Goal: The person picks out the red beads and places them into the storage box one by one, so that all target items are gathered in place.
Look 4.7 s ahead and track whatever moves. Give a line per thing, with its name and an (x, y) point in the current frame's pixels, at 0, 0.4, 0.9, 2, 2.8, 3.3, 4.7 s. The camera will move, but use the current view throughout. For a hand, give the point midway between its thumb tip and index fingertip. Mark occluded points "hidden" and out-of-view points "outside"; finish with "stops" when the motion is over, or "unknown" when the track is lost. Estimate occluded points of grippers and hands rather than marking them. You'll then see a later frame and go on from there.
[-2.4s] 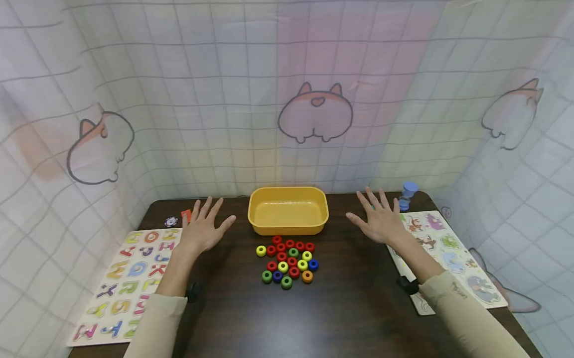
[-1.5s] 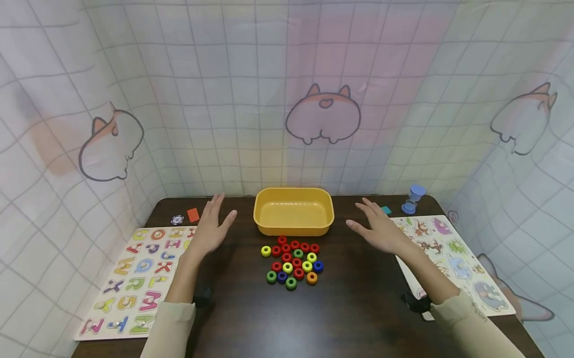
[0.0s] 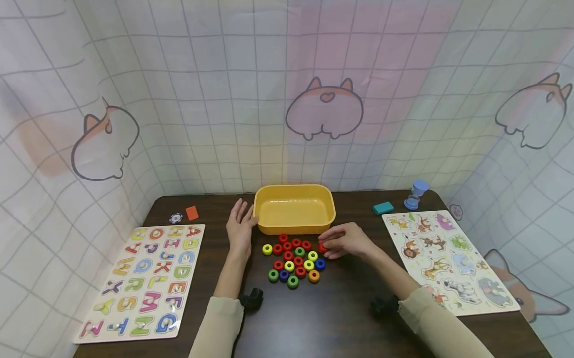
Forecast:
red bead: (322, 248) (318, 231) (289, 205) (267, 209) stops
red bead: (307, 245) (307, 245) (307, 245) (307, 245) (307, 245) (307, 246) (278, 207)
right hand: (320, 238) (315, 222) (287, 198) (273, 202) (302, 239) (304, 238) (281, 200)

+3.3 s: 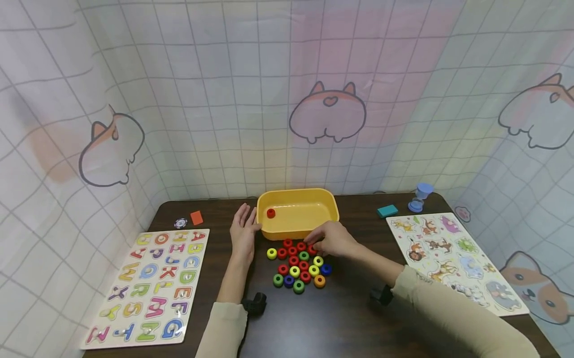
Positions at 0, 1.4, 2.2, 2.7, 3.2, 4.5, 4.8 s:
red bead: (312, 250) (282, 210) stops
red bead: (300, 247) (300, 247) (300, 247) (303, 254) (305, 245) (291, 208) (291, 208)
right hand: (309, 242) (285, 204) (301, 240) (299, 247) (302, 235) (292, 203) (290, 221)

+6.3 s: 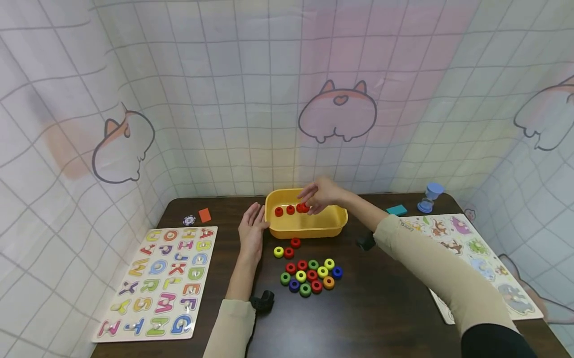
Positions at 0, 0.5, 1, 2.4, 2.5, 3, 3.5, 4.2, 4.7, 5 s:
red bead: (295, 243) (295, 243) (295, 243) (301, 255) (301, 255) (302, 237) (315, 201) (316, 209) stops
right hand: (302, 202) (305, 200) (301, 200) (297, 250) (296, 250) (299, 231) (312, 198) (312, 203) (294, 225) (287, 241)

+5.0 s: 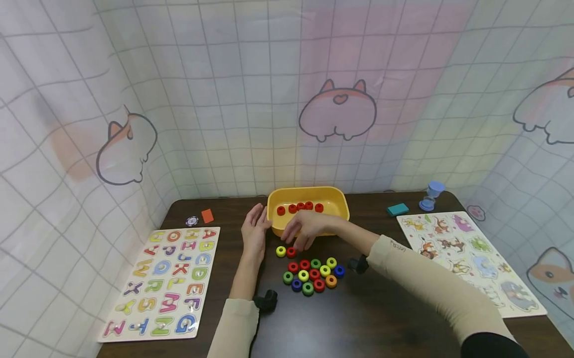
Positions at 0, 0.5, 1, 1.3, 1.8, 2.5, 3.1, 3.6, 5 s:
red bead: (291, 253) (290, 256) (288, 242) (287, 217) (282, 222) stops
red bead: (293, 267) (293, 267) (293, 267) (293, 267) (293, 267) (293, 267) (293, 271) (292, 262) (293, 218)
right hand: (289, 240) (285, 247) (283, 232) (283, 210) (278, 213) (288, 235) (288, 262) (285, 252) (296, 229)

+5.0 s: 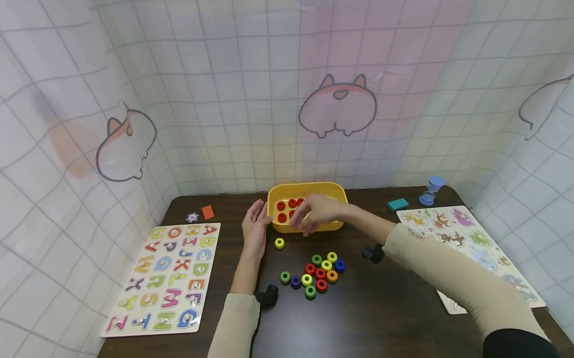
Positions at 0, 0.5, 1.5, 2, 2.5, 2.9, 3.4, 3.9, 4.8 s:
red bead: (310, 268) (312, 271) (303, 211) stops
red bead: (320, 273) (320, 273) (320, 273) (320, 273) (320, 273) (327, 278) (327, 270) (328, 267) (321, 239)
right hand: (296, 225) (304, 262) (300, 205) (301, 206) (308, 224) (316, 273) (320, 269) (321, 264) (314, 234)

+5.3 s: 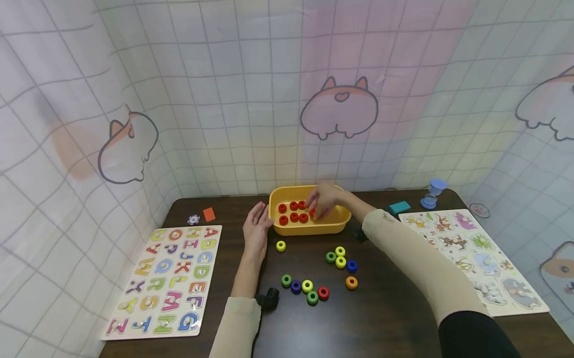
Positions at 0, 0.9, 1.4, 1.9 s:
red bead: (323, 293) (323, 293) (326, 293) (322, 222)
right hand: (310, 210) (318, 274) (318, 283) (316, 220)

